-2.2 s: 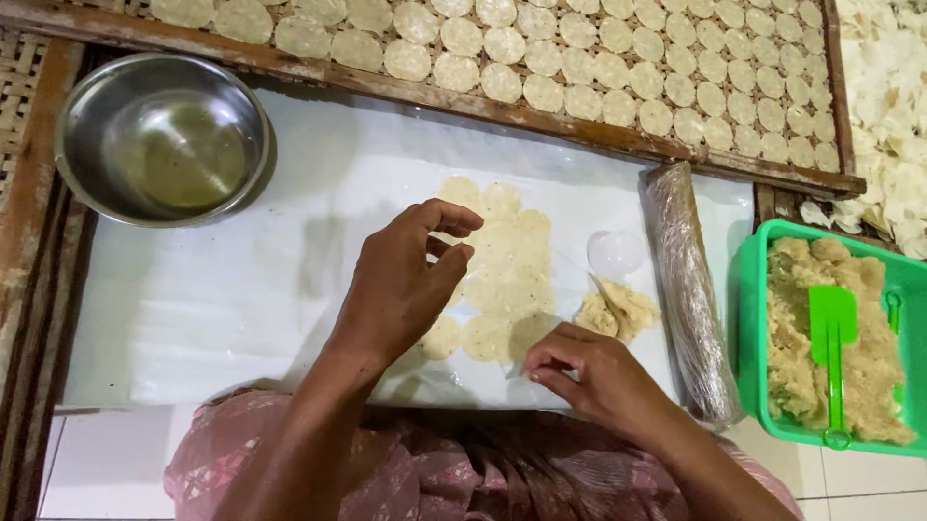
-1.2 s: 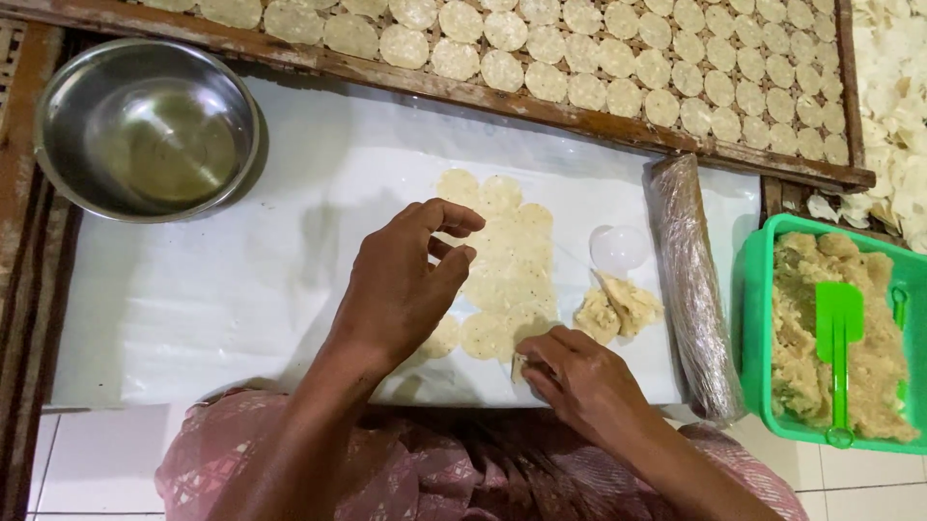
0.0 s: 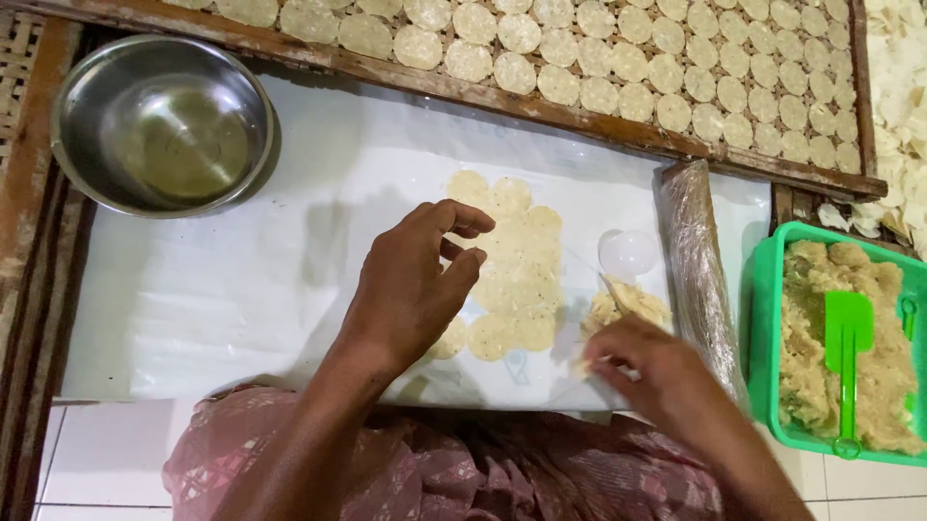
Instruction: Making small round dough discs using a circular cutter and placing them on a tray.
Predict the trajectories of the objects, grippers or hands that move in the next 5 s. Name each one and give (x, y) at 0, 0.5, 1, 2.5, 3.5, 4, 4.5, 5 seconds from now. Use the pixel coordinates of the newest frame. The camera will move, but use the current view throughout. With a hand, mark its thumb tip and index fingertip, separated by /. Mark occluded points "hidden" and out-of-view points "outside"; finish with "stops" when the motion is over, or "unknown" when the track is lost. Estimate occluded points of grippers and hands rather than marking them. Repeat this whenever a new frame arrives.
thin dough scrap: (582, 366) (643, 322) hidden hidden hidden hidden hidden hidden
thin dough scrap: hidden hidden hidden hidden hidden (508, 191) (510, 213) (595, 221)
left hand: (474, 263)/(484, 234) (459, 250)/(483, 221) (389, 210)/(428, 171) (406, 213)/(436, 180) (412, 213)/(440, 179) (418, 211)/(445, 180) (419, 214)/(448, 185) (426, 216)/(452, 186)
right hand: (594, 366)/(592, 369) (658, 329)/(654, 318) (641, 282)/(651, 275) (517, 234)/(495, 225) (531, 227)/(519, 213) (511, 232)/(500, 207) (521, 223)/(525, 219) (605, 225)/(602, 210)

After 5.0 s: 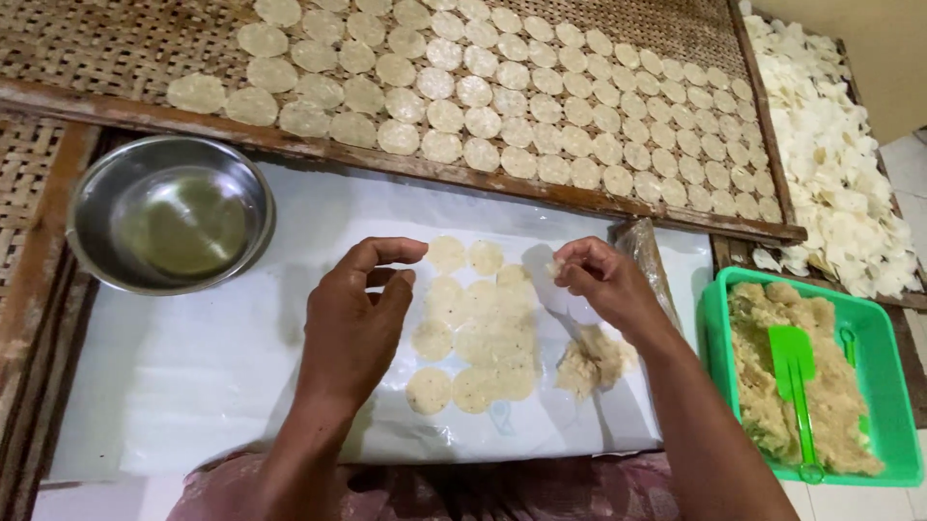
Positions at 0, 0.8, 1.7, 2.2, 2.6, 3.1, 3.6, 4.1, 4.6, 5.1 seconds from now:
thin dough scrap: (555, 269) (505, 279) (599, 342) (597, 340) hidden hidden hidden hidden hidden hidden
thin dough scrap: hidden hidden hidden hidden hidden (526, 305) (521, 298) (510, 329) (602, 349) (593, 337)
left hand: (403, 277)/(424, 251) (408, 282)/(426, 254) (413, 282)/(430, 256) (413, 286)/(428, 259) (414, 284)/(428, 257) (415, 286)/(429, 259) (415, 287)/(431, 260) (417, 289)/(434, 261) stops
right hand: (564, 273)/(559, 259) (515, 289)/(507, 275) (620, 350)/(606, 345) (626, 343)/(604, 344) (553, 322)/(538, 302) (535, 322)/(532, 312) (537, 300)/(532, 289) (536, 352)/(530, 350) (621, 362)/(612, 353) (620, 336)/(598, 324)

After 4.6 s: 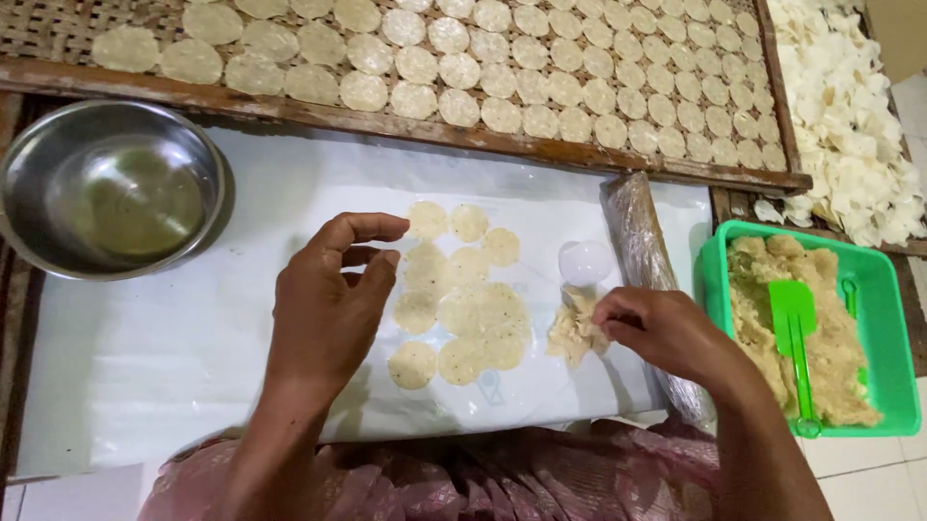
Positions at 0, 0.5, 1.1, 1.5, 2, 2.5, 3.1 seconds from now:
thin dough scrap: hidden hidden (517, 321) (568, 335) (595, 319) (566, 300) hidden
right hand: (610, 332)/(602, 323) (611, 305)/(587, 292) (532, 332)/(522, 318) (574, 338)/(572, 332) (624, 339)/(611, 326) (572, 313)/(592, 310) (454, 302)/(447, 287)

